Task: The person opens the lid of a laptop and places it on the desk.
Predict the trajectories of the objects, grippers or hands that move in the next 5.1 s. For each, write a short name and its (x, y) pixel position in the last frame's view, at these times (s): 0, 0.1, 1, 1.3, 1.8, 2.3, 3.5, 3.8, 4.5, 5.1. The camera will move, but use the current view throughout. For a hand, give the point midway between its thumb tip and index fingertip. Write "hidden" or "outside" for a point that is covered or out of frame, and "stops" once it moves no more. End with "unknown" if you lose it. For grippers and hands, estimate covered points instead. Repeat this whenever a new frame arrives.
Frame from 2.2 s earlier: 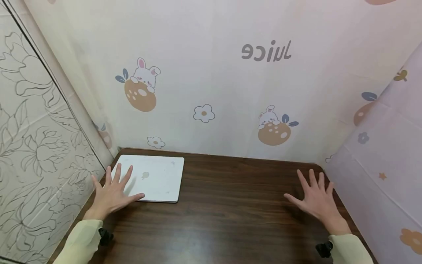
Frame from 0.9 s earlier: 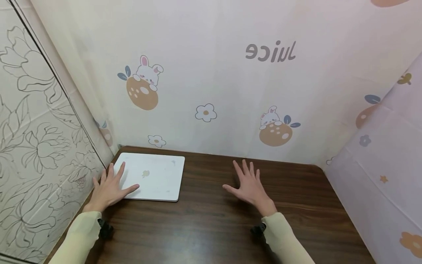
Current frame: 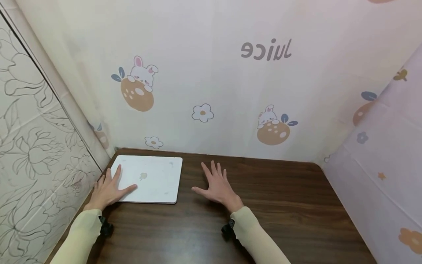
silver laptop: (143, 178) (143, 178) (145, 179) (149, 180) (157, 183) (162, 185) (169, 186) (171, 186) (178, 188) (184, 190)
left hand: (131, 176) (132, 175) (145, 176) (149, 177) (157, 179) (163, 182) (162, 188) (164, 189) (171, 192) (177, 194)

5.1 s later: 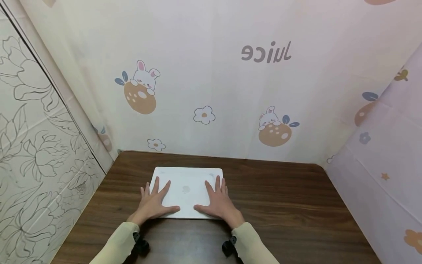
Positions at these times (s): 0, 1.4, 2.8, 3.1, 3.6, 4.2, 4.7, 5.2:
silver laptop: (186, 191) (197, 193) (209, 196) (211, 196) (215, 196) (219, 197) stops
left hand: (179, 195) (192, 197) (205, 200) (207, 202) (210, 203) unknown
right hand: (206, 195) (219, 196) (230, 201) (232, 201) unknown

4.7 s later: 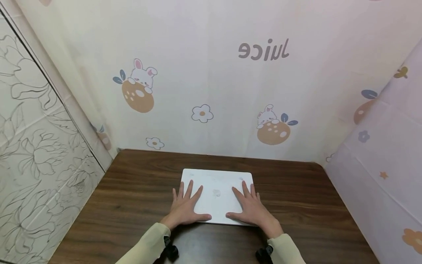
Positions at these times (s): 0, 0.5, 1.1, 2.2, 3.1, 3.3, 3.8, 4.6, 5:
right hand: (236, 202) (236, 202) (236, 202) (247, 208) (223, 211) (220, 213) (219, 215) (219, 219) (219, 220)

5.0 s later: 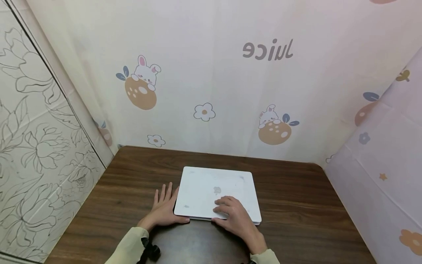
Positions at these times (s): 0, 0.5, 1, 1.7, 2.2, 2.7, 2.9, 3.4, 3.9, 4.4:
right hand: (219, 218) (219, 217) (219, 216) (220, 213) (220, 212) (220, 211) (220, 210) (221, 208) stops

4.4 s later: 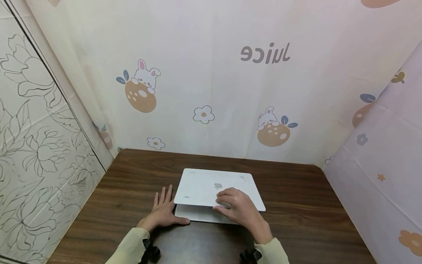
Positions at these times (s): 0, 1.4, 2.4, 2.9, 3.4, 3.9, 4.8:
right hand: (221, 207) (222, 201) (222, 195) (222, 198) (222, 204) (222, 206) (222, 210)

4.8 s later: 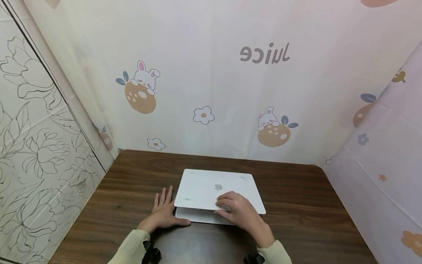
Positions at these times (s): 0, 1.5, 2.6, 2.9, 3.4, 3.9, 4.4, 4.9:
right hand: (222, 211) (227, 201) (227, 196) (227, 194) (228, 190) (228, 185) (229, 181) (229, 180)

